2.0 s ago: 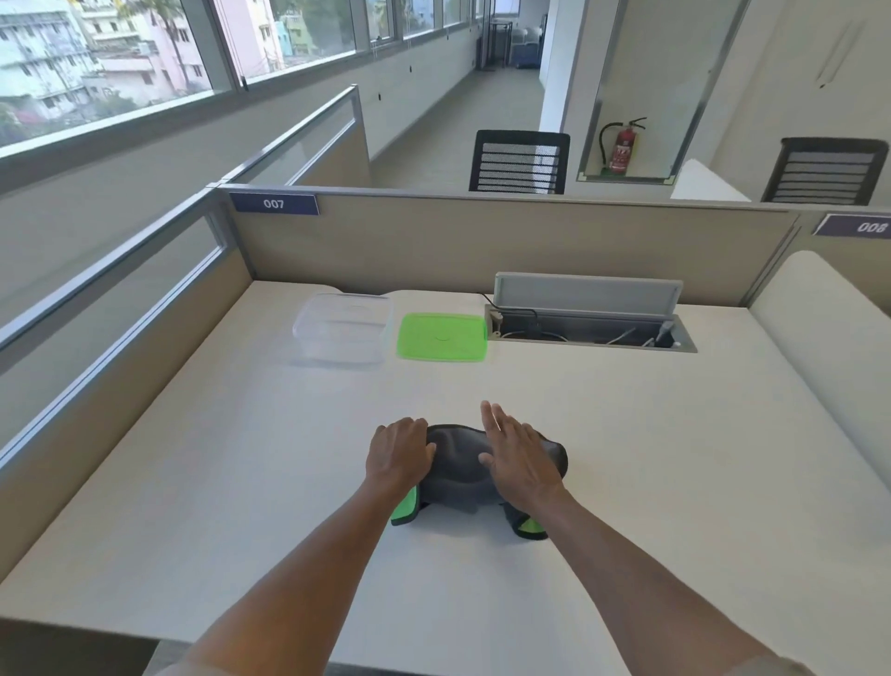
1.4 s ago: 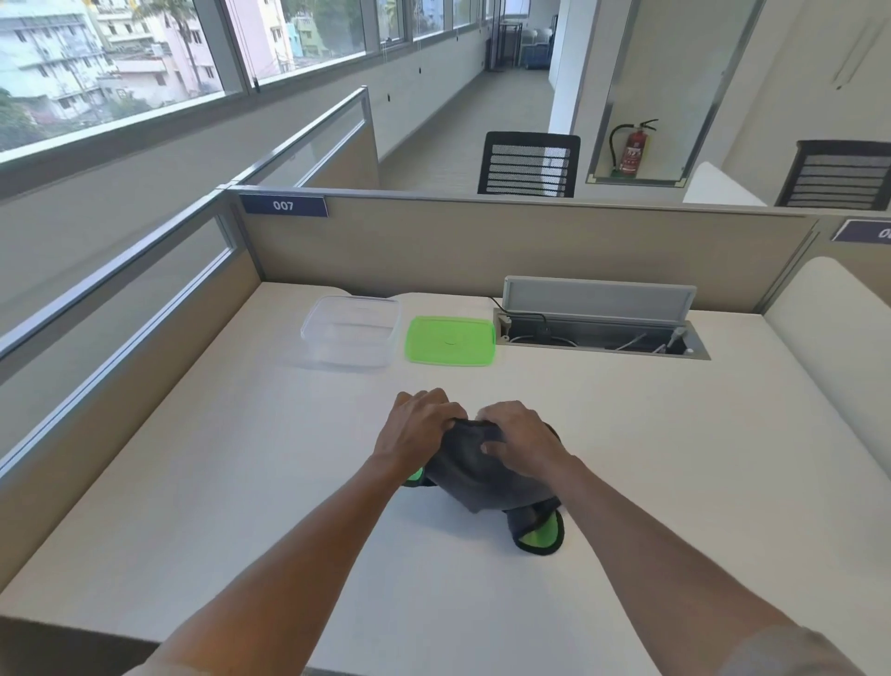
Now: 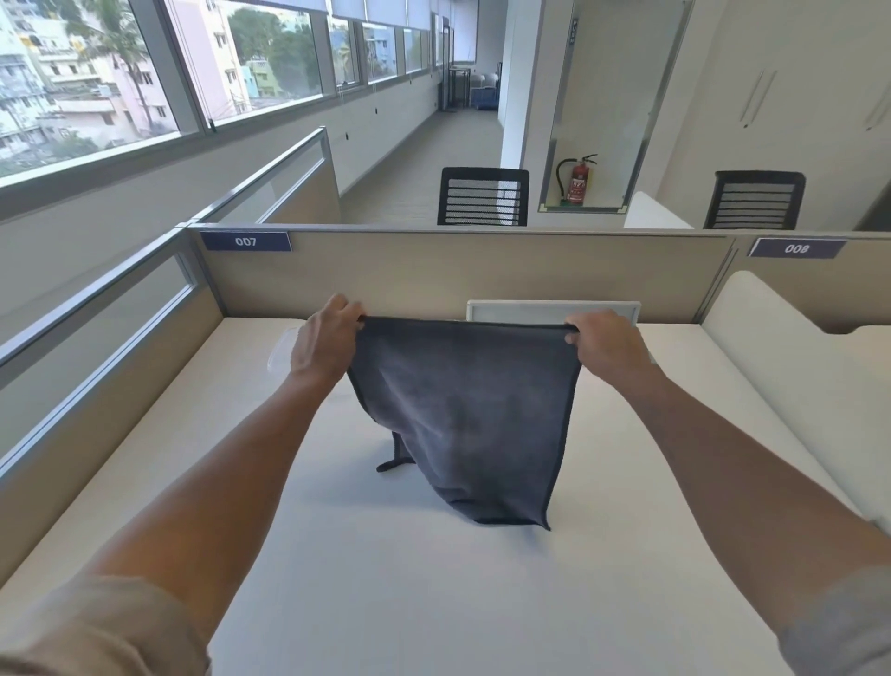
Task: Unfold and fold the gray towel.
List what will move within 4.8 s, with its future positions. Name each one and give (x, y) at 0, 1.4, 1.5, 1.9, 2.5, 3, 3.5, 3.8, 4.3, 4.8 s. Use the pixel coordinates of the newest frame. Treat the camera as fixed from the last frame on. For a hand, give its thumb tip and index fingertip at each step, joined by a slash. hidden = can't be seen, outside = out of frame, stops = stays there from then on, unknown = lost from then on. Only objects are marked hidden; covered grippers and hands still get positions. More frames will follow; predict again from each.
gray and green towel: (471, 411) (469, 494) (470, 489) (465, 475) (463, 470) (462, 473) (465, 476) (463, 470) (461, 464) (487, 454)
left hand: (353, 318)/(356, 319) (348, 506)/(358, 497) (349, 486)/(359, 477) (357, 444)/(359, 441) (366, 431)/(368, 432) (366, 437)/(366, 429) (373, 439)/(363, 436) (373, 438)/(363, 434) (373, 433)/(368, 430) (452, 392)/(447, 387)
right hand: (577, 333)/(577, 334) (600, 510)/(601, 506) (590, 483)/(593, 480) (553, 421)/(558, 424) (546, 421)/(548, 425) (543, 430)/(548, 424) (413, 484)/(418, 469) (372, 551)/(385, 513) (379, 533)/(380, 513) (468, 475)/(468, 469)

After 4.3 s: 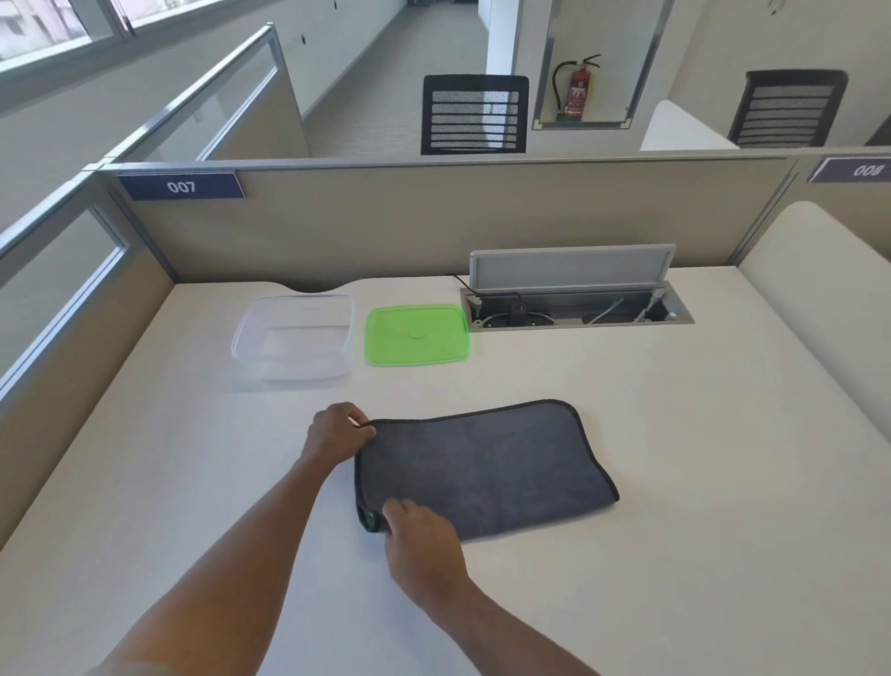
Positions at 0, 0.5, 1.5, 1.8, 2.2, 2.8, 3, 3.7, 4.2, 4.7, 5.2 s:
gray and green towel: (482, 468) (517, 463) (553, 463) (552, 455) (547, 461) (548, 462) (547, 463) (545, 459) (539, 430) (532, 424) (531, 425)
left hand: (372, 432)/(364, 428) (465, 379)/(458, 373) (558, 410)/(559, 395) (556, 494)/(544, 473) (514, 548)/(521, 503) (493, 522)/(507, 510) (496, 507)/(505, 498) (502, 507)/(501, 478) (489, 420)/(479, 439) (481, 412)/(473, 433) (481, 411)/(460, 428)
right hand: (390, 564)/(390, 542) (498, 497)/(498, 491) (630, 511)/(635, 473) (606, 531)/(590, 484) (621, 540)/(592, 499) (633, 525)/(599, 499) (626, 519)/(606, 505) (606, 466)/(603, 461) (597, 412)/(596, 403) (581, 400)/(582, 395) (580, 401)/(591, 407)

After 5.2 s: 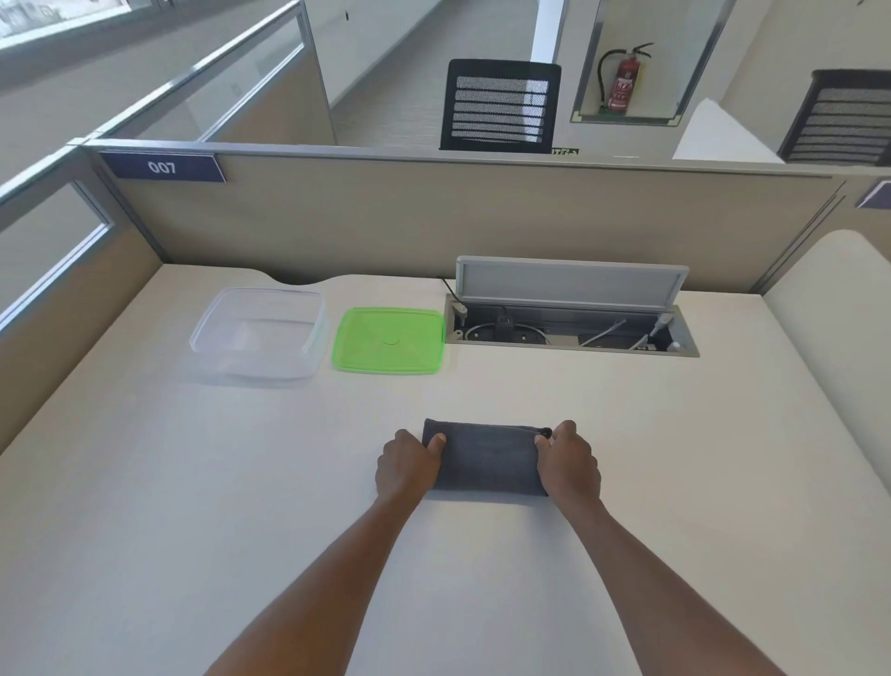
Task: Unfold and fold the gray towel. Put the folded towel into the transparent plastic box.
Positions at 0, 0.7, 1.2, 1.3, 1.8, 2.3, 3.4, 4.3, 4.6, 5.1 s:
gray and green towel: (487, 457) (486, 458) (484, 463) (484, 463) (476, 457) (469, 450) (304, 353) (252, 307) (265, 316) (276, 337)
left hand: (435, 436)/(413, 450) (434, 434)/(415, 463) (433, 445)/(418, 465) (431, 447)/(419, 465) (417, 443)/(418, 455) (407, 433)/(413, 450) (231, 331)/(235, 360) (187, 285)/(185, 309) (204, 289)/(204, 306) (218, 330)/(217, 317)
right hand: (545, 437)/(557, 445) (529, 459)/(554, 468) (527, 469)/(543, 484) (525, 470)/(541, 481) (522, 458)/(535, 463) (516, 449)/(528, 454) (342, 351)/(357, 354) (278, 304)/(297, 313) (285, 312)/(301, 312) (303, 321)/(310, 319)

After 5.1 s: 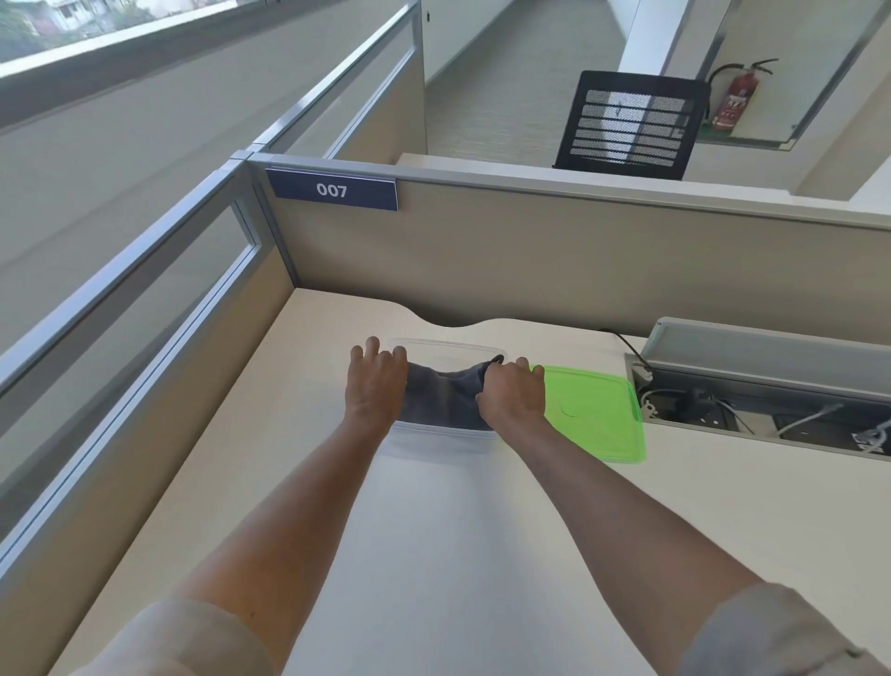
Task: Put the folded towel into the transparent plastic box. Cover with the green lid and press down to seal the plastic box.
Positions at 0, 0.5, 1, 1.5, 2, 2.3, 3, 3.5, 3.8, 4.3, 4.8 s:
green plastic lid: (581, 413) (581, 413) (581, 413) (581, 413) (581, 413) (574, 411) (575, 429) (638, 441) (609, 420) (523, 398) (454, 384)
left hand: (389, 388)/(389, 373) (423, 392)/(413, 395) (424, 395)/(416, 390) (449, 391)/(458, 395) (551, 470)/(566, 450) (532, 485)/(548, 473) (526, 495)/(547, 482) (564, 452)/(585, 445) (563, 421)/(547, 395) (470, 410)/(440, 384) (404, 395)/(373, 378)
right hand: (489, 387)/(494, 383) (498, 382)/(485, 364) (482, 396)/(491, 386) (566, 413)/(568, 397) (651, 458)/(629, 448) (661, 464)/(635, 451) (679, 473)/(653, 468) (720, 467)/(716, 455) (714, 448)/(717, 437) (632, 403)/(641, 382) (513, 389)/(524, 351)

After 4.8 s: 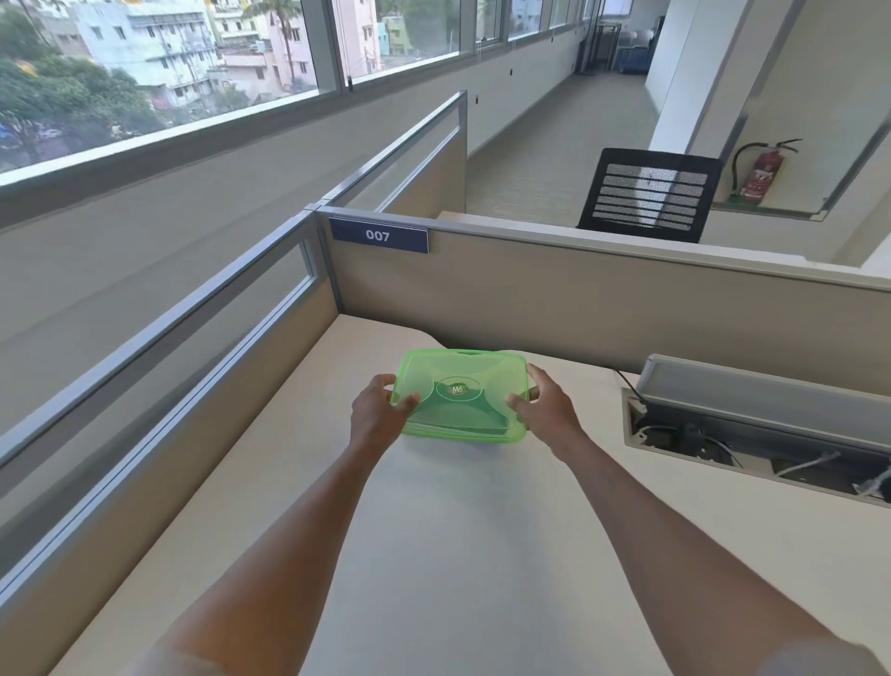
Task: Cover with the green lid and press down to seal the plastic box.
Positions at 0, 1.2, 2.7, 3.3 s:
left hand: (416, 393)/(393, 380) (410, 390)/(403, 370) (414, 390)/(407, 357) (432, 383)/(417, 349)
right hand: (506, 396)/(519, 368) (504, 395)/(517, 372) (516, 414)/(519, 370) (502, 396)/(518, 371)

